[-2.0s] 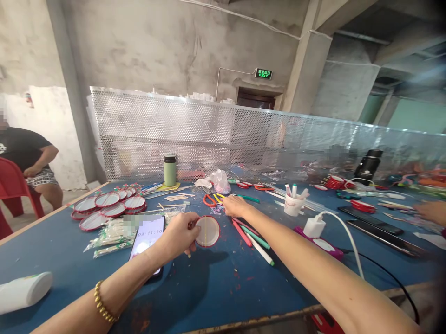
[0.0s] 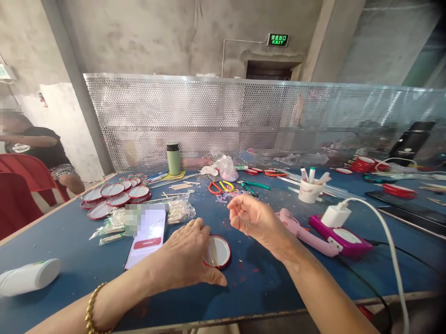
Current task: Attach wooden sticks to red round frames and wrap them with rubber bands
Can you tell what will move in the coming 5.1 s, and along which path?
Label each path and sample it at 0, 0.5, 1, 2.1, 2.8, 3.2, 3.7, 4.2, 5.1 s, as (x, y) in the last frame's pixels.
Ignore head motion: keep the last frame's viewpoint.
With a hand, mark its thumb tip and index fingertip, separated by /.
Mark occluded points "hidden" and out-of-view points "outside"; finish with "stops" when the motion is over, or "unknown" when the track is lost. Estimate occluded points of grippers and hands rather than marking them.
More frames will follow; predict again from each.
red-rimmed round white frame: (217, 251) (219, 248) (220, 229) (211, 213) (210, 211) (209, 212) (206, 210) (209, 212) (221, 215)
thin red rubber band: (231, 208) (231, 210) hidden (214, 212) (212, 211) (210, 212) (209, 210) (212, 211) (224, 215)
left hand: (226, 283)/(210, 246) (216, 261)/(212, 239) (215, 242)/(225, 217) (209, 225)/(217, 202) (213, 221)/(213, 198) (212, 221)/(210, 199) (209, 219)/(206, 197) (211, 224)/(214, 199) (225, 247)/(222, 195)
right hand: (230, 217)/(230, 208) (228, 223)/(226, 209) (225, 235)/(220, 216) (217, 220)/(215, 222) (221, 220)/(209, 221) (222, 229)/(209, 212) (223, 233)/(214, 202) (223, 237)/(211, 202) (226, 210)/(226, 221)

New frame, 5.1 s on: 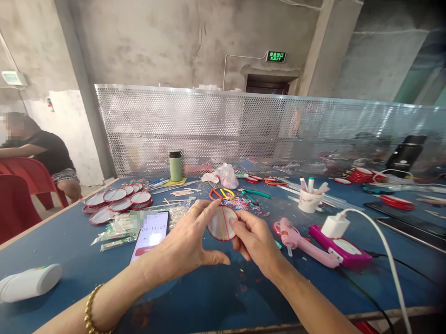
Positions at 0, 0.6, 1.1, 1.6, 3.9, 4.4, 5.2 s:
red-rimmed round white frame: (223, 223) (218, 229) (218, 230) (218, 231) (212, 227) (213, 230) (224, 242)
thin red rubber band: (226, 223) (220, 229) (220, 230) (220, 231) (215, 227) (216, 230) (223, 242)
thin pale green rubber band: hidden hidden hidden hidden hidden (255, 196) (245, 207)
left hand: (227, 255)/(224, 203) (217, 243)/(224, 210) (219, 244)/(228, 210) (217, 244)/(228, 210) (202, 228)/(199, 234) (205, 229)/(203, 236) (219, 229)/(223, 237)
right hand: (227, 218)/(227, 229) (223, 224)/(225, 236) stops

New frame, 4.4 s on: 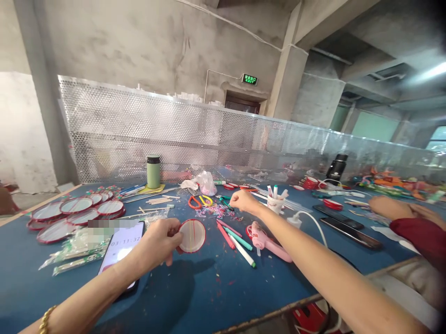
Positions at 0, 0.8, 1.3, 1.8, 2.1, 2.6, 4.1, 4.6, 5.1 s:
red-rimmed round white frame: (191, 236) (201, 246) (200, 252) (200, 253) (189, 224) (194, 233) (195, 234) (195, 231) (191, 223)
thin red rubber band: (194, 236) (200, 246) (198, 252) (199, 255) (190, 224) (196, 232) (198, 232) (197, 227) (192, 223)
thin pale green rubber band: (231, 201) (221, 212) (210, 225) (215, 221) (219, 219) (191, 233) hidden hidden (187, 223)
left hand: (183, 236)/(181, 243) (197, 234)/(200, 242) (198, 239)/(200, 247) (201, 238)/(199, 249) (188, 219)/(183, 228) (189, 228)/(186, 238) (188, 230)/(189, 241) (189, 225)/(189, 236) (186, 218)/(183, 231)
right hand: (231, 205)/(231, 207) (193, 246)/(198, 244) (216, 218)/(220, 223) (203, 257)/(197, 265) (212, 226)/(205, 212) (195, 241)/(194, 213) (191, 241)/(189, 221) (193, 234)/(187, 227) (195, 239)/(195, 237)

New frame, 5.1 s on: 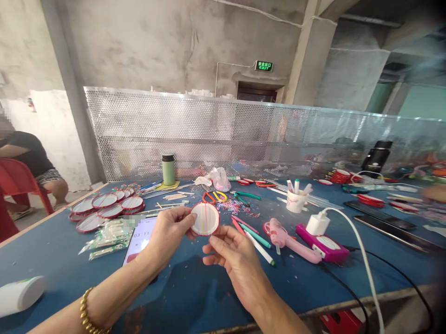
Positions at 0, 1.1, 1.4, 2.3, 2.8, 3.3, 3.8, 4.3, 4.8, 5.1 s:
red-rimmed round white frame: (205, 219) (207, 221) (207, 221) (212, 230) (214, 233) (209, 238) stops
thin red rubber band: (206, 219) (208, 221) (209, 221) (215, 229) (216, 233) (212, 238) stops
thin pale green rubber band: (201, 219) hidden hidden (210, 229) (208, 234) (206, 239) (207, 239) hidden hidden hidden
left hand: (200, 214)/(198, 227) (203, 217)/(201, 228) (203, 217)/(201, 228) (209, 225)/(207, 236) (199, 215)/(205, 217) (204, 222)/(205, 225) (205, 221)/(204, 226) (209, 222)/(208, 224) stops
right hand: (210, 235)/(210, 233) (211, 237)/(211, 243) (213, 237)/(213, 243) (218, 219)/(211, 224) (222, 224)/(218, 232) (216, 228)/(211, 235) (216, 226)/(211, 233) (218, 226)/(214, 234) (216, 228)/(210, 234) (217, 227)/(211, 231)

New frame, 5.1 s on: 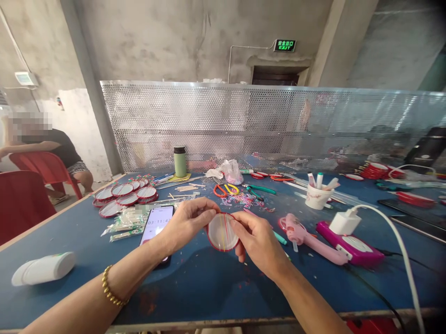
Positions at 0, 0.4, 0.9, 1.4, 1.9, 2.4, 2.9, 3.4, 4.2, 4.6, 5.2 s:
red-rimmed round white frame: (223, 232) (223, 232) (223, 232) (222, 233) (222, 233) (221, 233) (224, 226) (227, 212) stops
left hand: (218, 213)/(220, 216) (215, 218)/(218, 216) (213, 219)/(217, 217) (213, 219)/(216, 217) (212, 220)/(216, 217) (215, 218)/(221, 215) (216, 227)/(212, 235) (214, 219)/(213, 230) (211, 222)/(213, 229) (210, 224)/(213, 229) (211, 226)/(215, 225)
right hand: (229, 219)/(222, 224) (230, 220)/(221, 223) (229, 220)/(220, 222) (229, 221)/(220, 222) (229, 221)/(220, 222) (229, 222)/(219, 223) (233, 215)/(226, 217) (237, 215)/(231, 219) (234, 218)/(233, 225) (236, 221)/(234, 227) (239, 220)/(236, 227)

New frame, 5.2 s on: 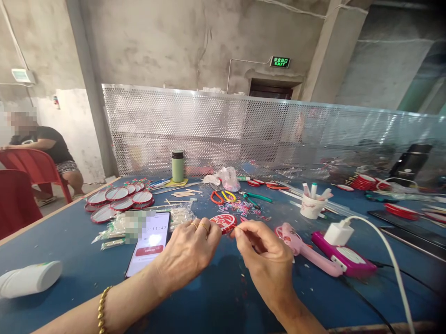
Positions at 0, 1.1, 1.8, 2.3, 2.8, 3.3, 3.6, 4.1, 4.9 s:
red-rimmed round white frame: (223, 224) (221, 223) (215, 220) (213, 215) (213, 215) (214, 216) (215, 216) (216, 217) (217, 221)
left hand: (209, 235)/(213, 234) (207, 227)/(206, 237) (208, 222)/(206, 230) (207, 217)/(204, 223) (208, 216)/(207, 223) (210, 216)/(208, 224) (209, 216)/(207, 224) (211, 216)/(207, 224) (213, 219)/(209, 227)
right hand: (238, 230)/(234, 237) (232, 231)/(230, 235) (228, 233)/(224, 238) (228, 230)/(225, 236) (228, 228)/(227, 234) (229, 228)/(229, 233) (230, 228)/(230, 230) (232, 228)/(227, 227) (230, 231)/(225, 227)

